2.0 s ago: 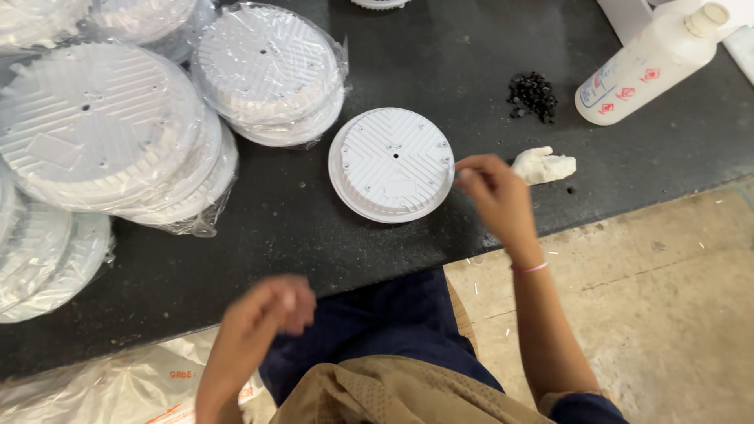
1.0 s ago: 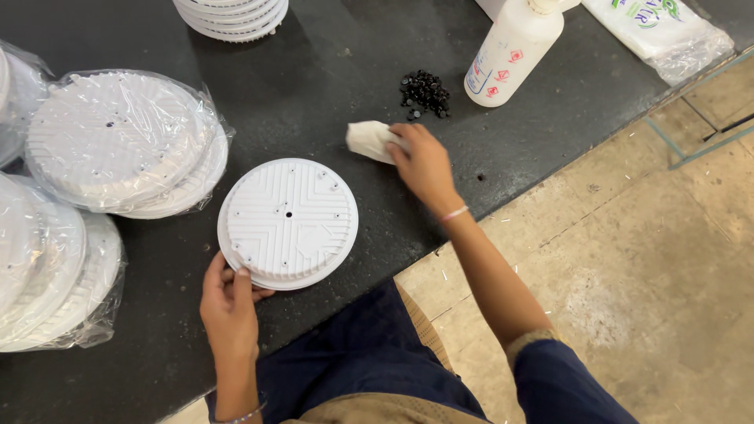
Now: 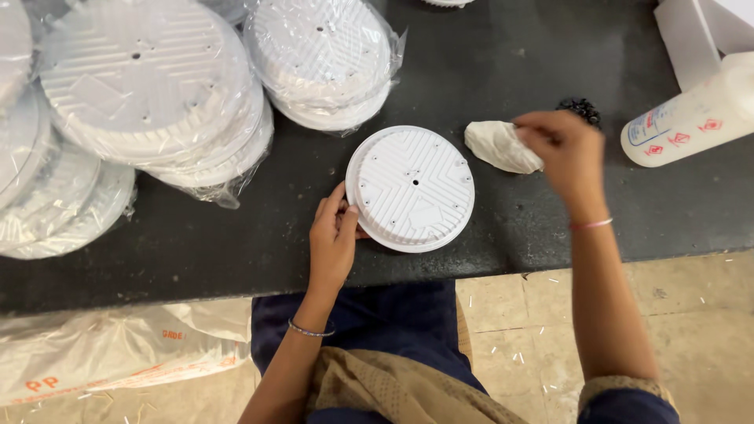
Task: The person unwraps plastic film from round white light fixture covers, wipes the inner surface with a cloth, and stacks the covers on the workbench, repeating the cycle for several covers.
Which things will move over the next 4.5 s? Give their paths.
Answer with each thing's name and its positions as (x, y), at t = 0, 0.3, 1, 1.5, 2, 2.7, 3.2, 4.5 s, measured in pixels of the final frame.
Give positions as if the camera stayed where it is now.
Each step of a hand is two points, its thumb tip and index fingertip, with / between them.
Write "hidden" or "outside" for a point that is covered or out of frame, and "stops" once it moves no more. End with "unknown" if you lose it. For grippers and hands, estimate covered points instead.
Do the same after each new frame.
round white light fixture cover: (411, 188) (399, 186) (395, 179) (400, 174) (399, 176) (463, 202) (365, 188) (298, 200)
round white light fixture cover: hidden hidden hidden hidden hidden (392, 177) (392, 177) (408, 176)
small black grommet: hidden (407, 177) (401, 171) hidden hidden (466, 195) (363, 188) (299, 200)
left hand: (352, 207)/(351, 182) (349, 204)/(344, 177) (343, 198)/(338, 171) (347, 194)/(343, 168) (342, 194)/(336, 168) (373, 228)/(358, 200) (276, 203)/(328, 177) (196, 226)/(247, 190)
right hand: (520, 134)/(521, 122) (415, 180)/(408, 169) (407, 169)/(405, 147) (412, 173)/(389, 104) (408, 172)/(395, 100) (528, 200)/(508, 193) (399, 273)/(368, 260) (416, 243)/(402, 230)

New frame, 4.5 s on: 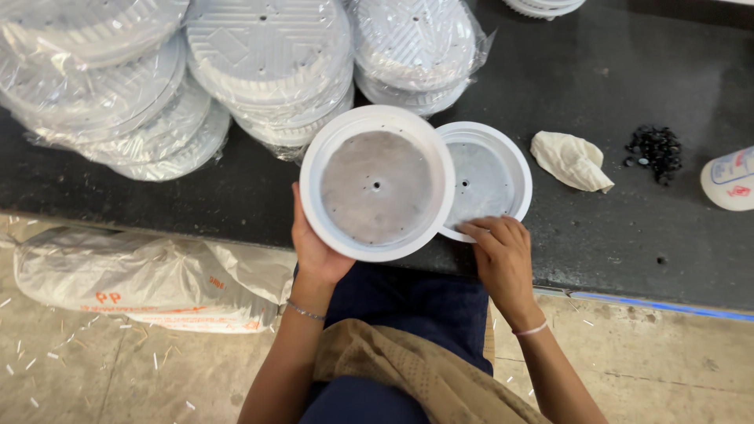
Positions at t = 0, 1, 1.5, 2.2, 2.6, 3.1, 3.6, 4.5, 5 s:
round white light fixture cover: (377, 184) (409, 217) (412, 201) (415, 198) (415, 198) (403, 193) (394, 186) (388, 182) (386, 189)
round white light fixture cover: (474, 181) (403, 23) (390, 36) stops
white wiping cloth: (571, 160) (571, 160) (547, 153) (466, 217) (500, 195) (454, 177) (446, 176) (438, 169) (443, 188)
small black grommet: (376, 185) (411, 216) (414, 201) (415, 199) (415, 199) hidden hidden hidden hidden
left hand: (295, 188)/(338, 167) (356, 173)/(385, 177) (372, 142)/(386, 160) (436, 198)/(463, 199) (420, 211)/(427, 191) (427, 215)/(428, 191) (419, 211)/(420, 188) (413, 208)/(416, 186) (410, 212)/(414, 192)
right hand: (474, 241)/(463, 227) (457, 101)/(465, 71) (558, 166)/(571, 154) (465, 241)/(477, 228) (499, 209)/(521, 180) (467, 193)/(449, 178) (464, 177)/(453, 169) (452, 176)/(440, 169) (461, 204)/(446, 195)

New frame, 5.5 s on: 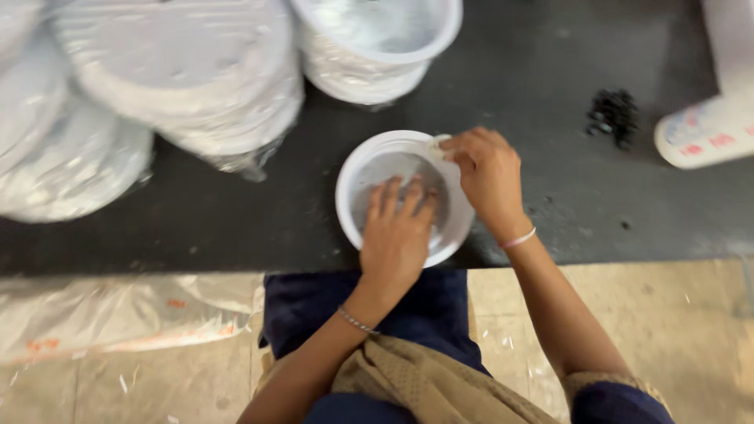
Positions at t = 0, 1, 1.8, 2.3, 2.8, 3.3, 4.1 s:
round white light fixture cover: (405, 198) (403, 228) (412, 211) (410, 202) (406, 201) (406, 205) (418, 230)
white wiping cloth: (442, 146) (336, 258) (459, 255) (434, 149) (449, 153) (445, 161) (555, 255)
left hand: (428, 222)/(430, 193) (449, 354)/(441, 343) (432, 211)/(424, 204) (440, 213)/(432, 200) (437, 213)/(427, 199) (433, 213)/(425, 203) (275, 222)/(280, 209)
right hand: (462, 152)/(449, 146) (360, 258)/(338, 262) (477, 271)/(465, 257) (454, 147)/(442, 144) (463, 155)/(453, 157) (466, 160)/(453, 157) (562, 262)/(564, 246)

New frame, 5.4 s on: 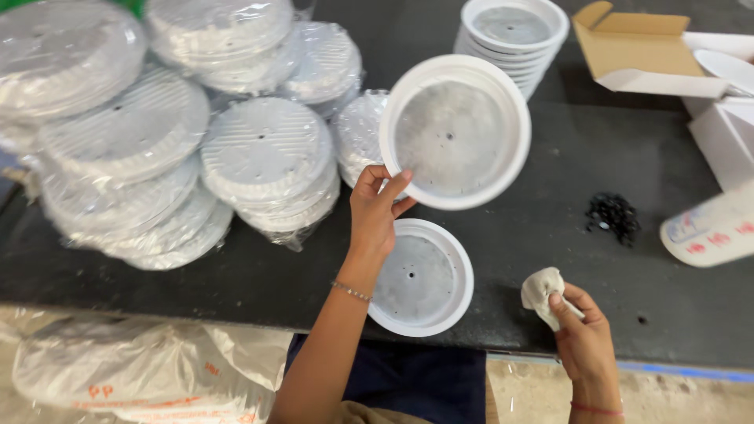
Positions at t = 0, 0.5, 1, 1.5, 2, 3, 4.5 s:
round white light fixture cover: (455, 132) (531, 270) (549, 276) (575, 297) (589, 297) (537, 239) (534, 232)
white wiping cloth: (545, 294) (619, 278) (626, 249) (623, 261) (634, 287) (576, 214) (706, 251)
left hand: (405, 176)/(394, 179) (514, 238)/(501, 236) (544, 249)/(561, 225) (577, 278)/(617, 254) (590, 289)/(625, 264) (542, 227)/(572, 205) (570, 221)/(560, 192)
right hand: (555, 297)/(551, 285) (622, 286)/(640, 276) (610, 254)/(631, 241) (631, 269)/(651, 261) (628, 286)/(634, 280) (577, 229)/(601, 210) (713, 245)/(733, 241)

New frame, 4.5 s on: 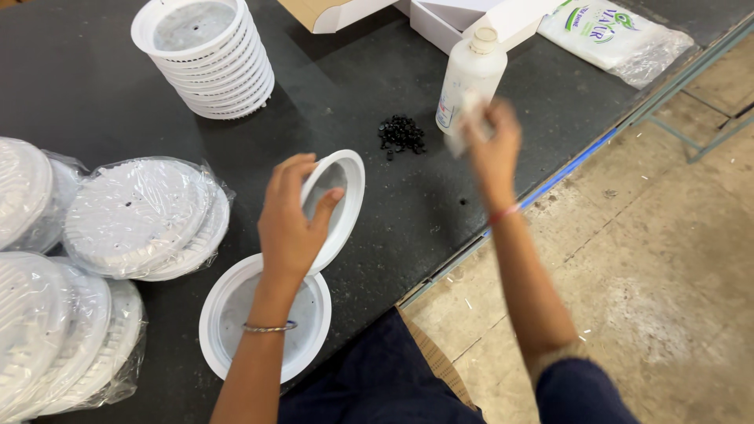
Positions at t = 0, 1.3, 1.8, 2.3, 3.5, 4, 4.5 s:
round white light fixture cover: (330, 212) (332, 210) (323, 213) (319, 215) (346, 217) (351, 220) (351, 221)
white wiping cloth: (465, 127) (545, 117) hidden hidden (371, 149) (385, 153) (379, 151)
white plastic bottle with red hazard labels: (470, 80) (525, 54) (498, 70) (471, 87) stops
left hand: (337, 189)/(315, 169) (320, 184)/(324, 170) (302, 177)/(311, 163) (289, 185)/(294, 166) (341, 198)/(329, 167) (357, 201)/(342, 168) (369, 213)/(342, 169)
right hand: (466, 120)/(474, 109) (558, 76)/(545, 65) unknown

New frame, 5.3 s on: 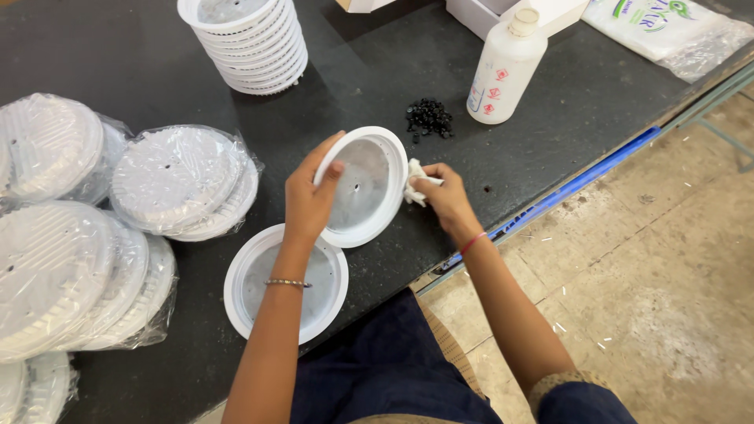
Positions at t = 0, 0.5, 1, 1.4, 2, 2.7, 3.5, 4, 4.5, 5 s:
round white light fixture cover: (359, 186) (337, 184) (331, 181) (355, 172) (325, 235) (286, 275) (285, 271) (323, 258) stops
white wiping cloth: (417, 183) (470, 136) stops
small black grommet: hidden hidden hidden hidden hidden (421, 142) (401, 149) (334, 247) (338, 247) (337, 255)
left hand: (344, 163)/(339, 138) (273, 170)/(285, 154) (260, 174)/(274, 154) (262, 185)/(285, 147) (272, 228)/(287, 212) (223, 279)/(242, 257) (227, 280)/(239, 256) (286, 251)/(290, 230) (290, 251)/(293, 230) (291, 255)/(290, 229)
right hand: (415, 180)/(420, 172) (466, 142)/(473, 134) (434, 153)/(434, 142) (445, 152)/(397, 150) (412, 146)/(409, 139) (427, 147)/(425, 138) (403, 158)/(402, 148) (341, 251)/(329, 240) (346, 253)/(334, 241) (352, 253)/(331, 167)

